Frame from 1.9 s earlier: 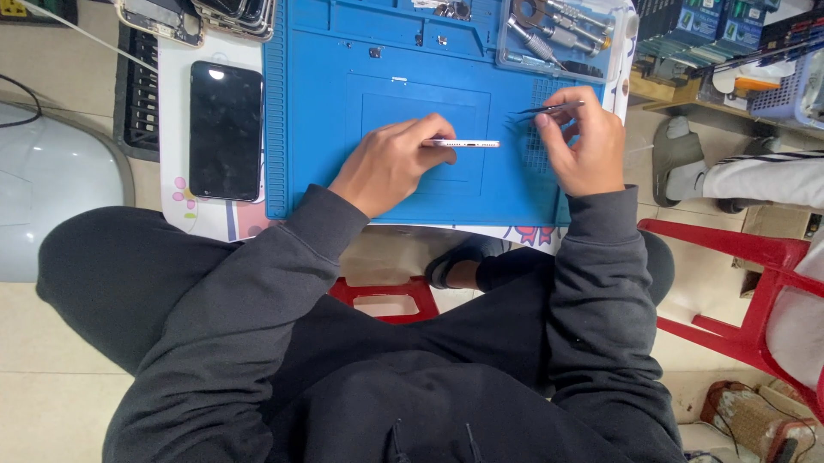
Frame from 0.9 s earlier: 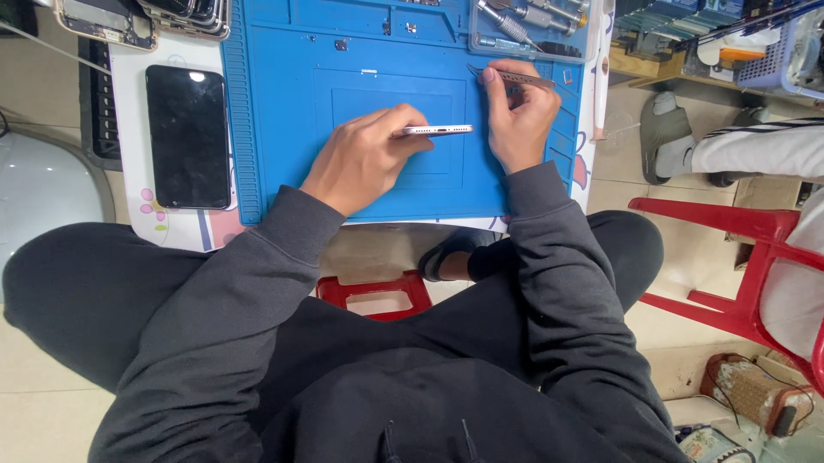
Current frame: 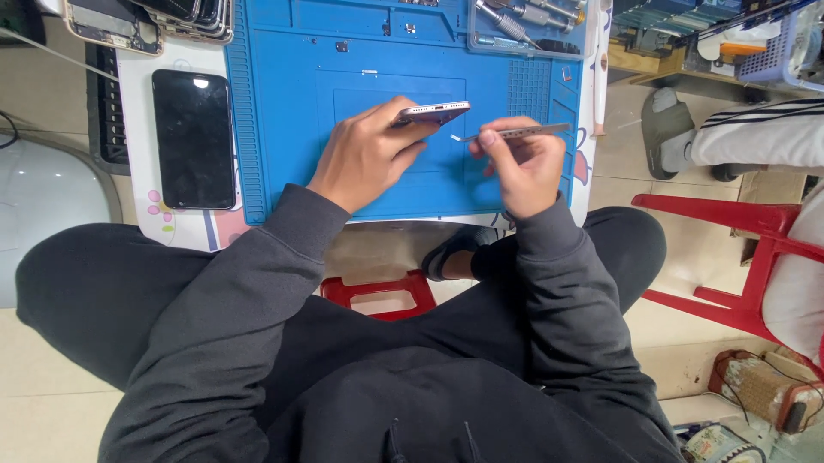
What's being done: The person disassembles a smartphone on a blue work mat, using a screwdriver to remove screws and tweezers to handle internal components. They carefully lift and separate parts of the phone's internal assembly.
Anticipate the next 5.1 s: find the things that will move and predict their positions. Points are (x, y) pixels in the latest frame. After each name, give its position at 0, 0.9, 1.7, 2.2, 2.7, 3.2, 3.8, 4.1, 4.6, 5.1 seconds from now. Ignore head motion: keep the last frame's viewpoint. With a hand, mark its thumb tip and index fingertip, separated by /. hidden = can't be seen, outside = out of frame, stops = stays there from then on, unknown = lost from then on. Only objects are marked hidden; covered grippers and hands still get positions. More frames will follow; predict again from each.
opened rose-gold smartphone chassis: (433, 114) (411, 99) (413, 100) (414, 95) (415, 91) (410, 89) (418, 101) (420, 105) stops
curved metal tweezers: (515, 132) (492, 170) (467, 182) (469, 154) (458, 143) (445, 130) (436, 133) stops
tiny silver metal bracket: (456, 138) (444, 134) (433, 141) (433, 142) (408, 144) (395, 132) (393, 135) (389, 135) (391, 135) (396, 134)
left hand: (423, 139)/(429, 137) (419, 132)/(425, 135) (423, 137)/(423, 134) (390, 134)/(418, 135) (382, 123)/(405, 71) (387, 131)/(387, 84) (378, 133)/(397, 92) stops
right hand: (482, 131)/(479, 131) (458, 151)/(452, 149) (450, 158)/(438, 160) (455, 150)/(454, 147) (433, 140)/(429, 140) (420, 130)/(414, 131) (412, 134)/(408, 137) stops

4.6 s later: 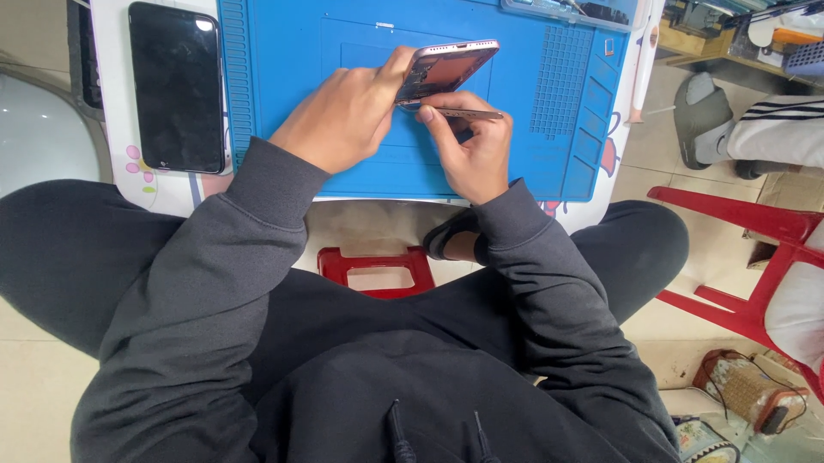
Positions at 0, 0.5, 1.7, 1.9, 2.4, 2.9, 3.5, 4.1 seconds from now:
curved metal tweezers: (455, 112) (452, 113) (550, 123) (553, 113) (495, 91) stops
silver precision screwdriver: hidden hidden hidden outside outside outside (535, 95) (451, 102)
left hand: (386, 102)/(415, 58) (386, 105)/(419, 52) (391, 99)/(419, 43) (391, 101)/(417, 44) (392, 101)/(416, 37) (386, 100)/(421, 49) (384, 99)/(413, 51) (384, 101)/(412, 65)
right hand: (425, 107)/(423, 108) (428, 106)/(425, 107) (540, 101)/(530, 106) (570, 118)/(541, 93) (548, 92)/(521, 77) outside (542, 76)/(544, 76) (446, 95)/(448, 97)

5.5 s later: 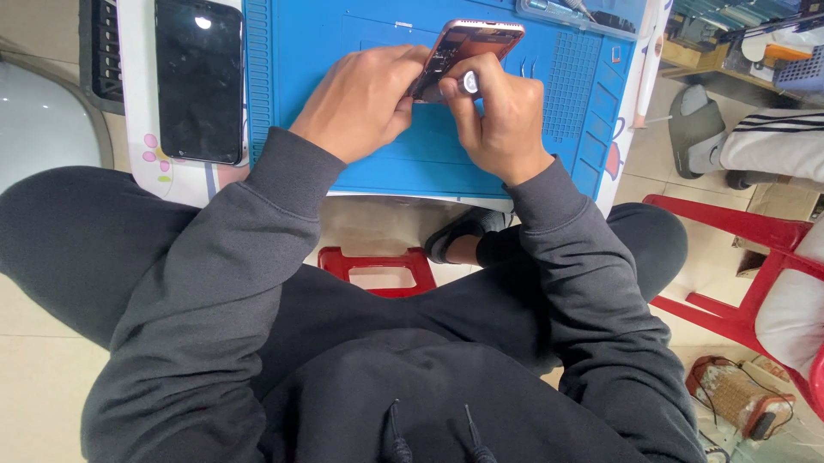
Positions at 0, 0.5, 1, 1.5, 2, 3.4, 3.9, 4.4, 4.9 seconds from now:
opened rose-gold smartphone chassis: (466, 58) (467, 58) (465, 67) (468, 66) (467, 70) (468, 69) (465, 74) (464, 66) (459, 62)
silver precision screwdriver: (463, 85) (463, 85) (479, 118) (505, 144) (502, 140) (497, 104) (492, 109) stops
left hand: (403, 96)/(437, 67) (403, 95)/(438, 66) (403, 92)/(439, 65) (406, 92)/(433, 62) (408, 97)/(436, 58) (416, 99)/(442, 70) (405, 99)/(441, 68) (410, 111)/(432, 62) (418, 108)/(436, 64)
right hand: (453, 81)/(457, 82) (452, 82)/(457, 82) (475, 109)/(477, 120) (490, 143)/(489, 139) (488, 138)/(489, 134) (489, 104)/(484, 96) (481, 109)/(480, 99) stops

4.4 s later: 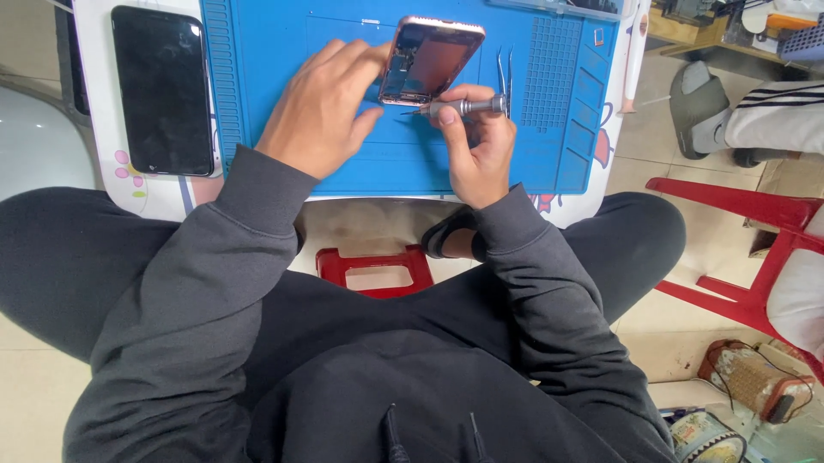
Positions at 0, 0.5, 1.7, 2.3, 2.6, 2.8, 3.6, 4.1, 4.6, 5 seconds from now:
silver precision screwdriver: (458, 108) (458, 107) (465, 96) (467, 97) (466, 97) (467, 98) (467, 97) (467, 99) (478, 91) (485, 87)
left hand: (380, 111)/(396, 60) (385, 108)/(397, 63) (406, 124)/(403, 111) (407, 118)/(404, 113) (408, 117)/(404, 116) (408, 118)/(403, 116) (411, 116)/(404, 113) (415, 123)/(415, 94) (405, 117)/(392, 42) (404, 122)/(403, 52)
right hand: (445, 109)/(447, 98) (448, 109)/(447, 97) (458, 94)/(449, 90) (459, 94)/(450, 90) (458, 95)/(449, 90) (458, 95)/(449, 90) (457, 96)/(449, 91) (461, 95)/(450, 86) (475, 86)/(462, 82) (484, 82)/(471, 76)

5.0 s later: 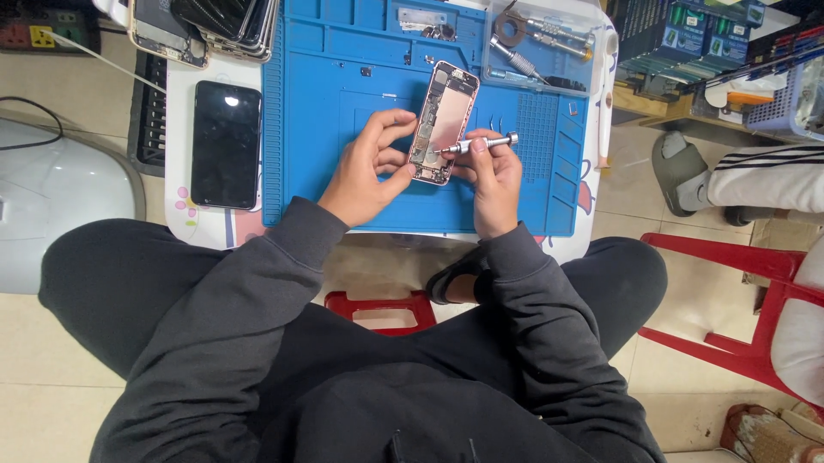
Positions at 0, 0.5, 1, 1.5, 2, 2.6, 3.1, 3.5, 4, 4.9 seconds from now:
opened rose-gold smartphone chassis: (443, 123) (449, 132) (441, 150) (397, 90) (429, 117) (434, 116) (440, 119) stops
silver precision screwdriver: (478, 144) (486, 146) (486, 151) (506, 147) (498, 146) (495, 140) (481, 142) (464, 146) (457, 148) (450, 152)
left hand: (412, 170)/(412, 116) (420, 180)/(414, 106) (438, 176)/(444, 137) (384, 115)/(381, 73) (410, 138)/(412, 92) (415, 139)/(406, 77) (418, 141)/(419, 87) (420, 147)/(421, 92) (418, 141)/(425, 98) (417, 143)/(426, 107)
right hand: (477, 140)/(466, 136) (486, 141)/(475, 137) (487, 146)/(475, 142) (507, 141)/(494, 140) (487, 146)/(513, 122) (479, 142)/(528, 128) (462, 149)/(507, 134) (444, 152)/(481, 137) (438, 153)/(473, 143) (431, 159)/(464, 146)

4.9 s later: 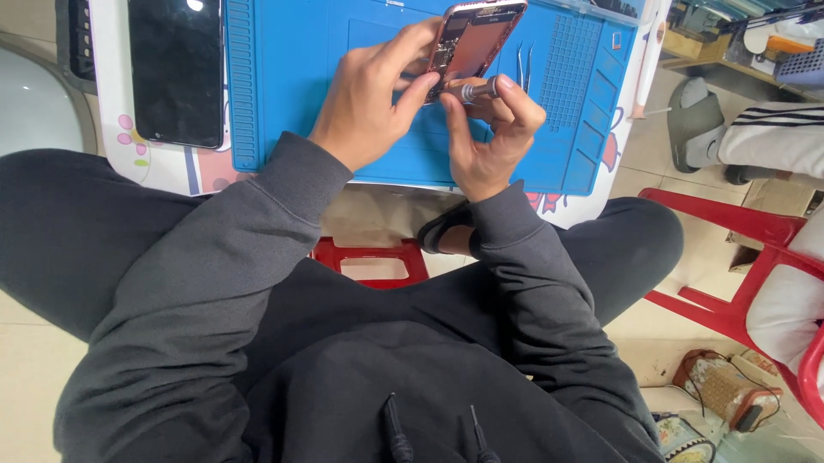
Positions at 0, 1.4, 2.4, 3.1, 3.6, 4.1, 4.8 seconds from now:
silver precision screwdriver: (476, 91) (471, 91) (463, 70) (457, 71) (473, 65) (597, 115) hidden
left hand: (433, 75)/(451, 25) (437, 76)/(451, 30) (428, 64)/(458, 33) (428, 69)/(460, 44) (434, 76)/(454, 39) (426, 94)/(437, 24) (422, 100)/(447, 25)
right hand: (449, 99)/(498, 85) (444, 100)/(490, 90) (449, 65)/(470, 70) (448, 71)/(461, 85) (459, 65)/(480, 68) (636, 86)/(642, 59) (579, 411)/(611, 427)

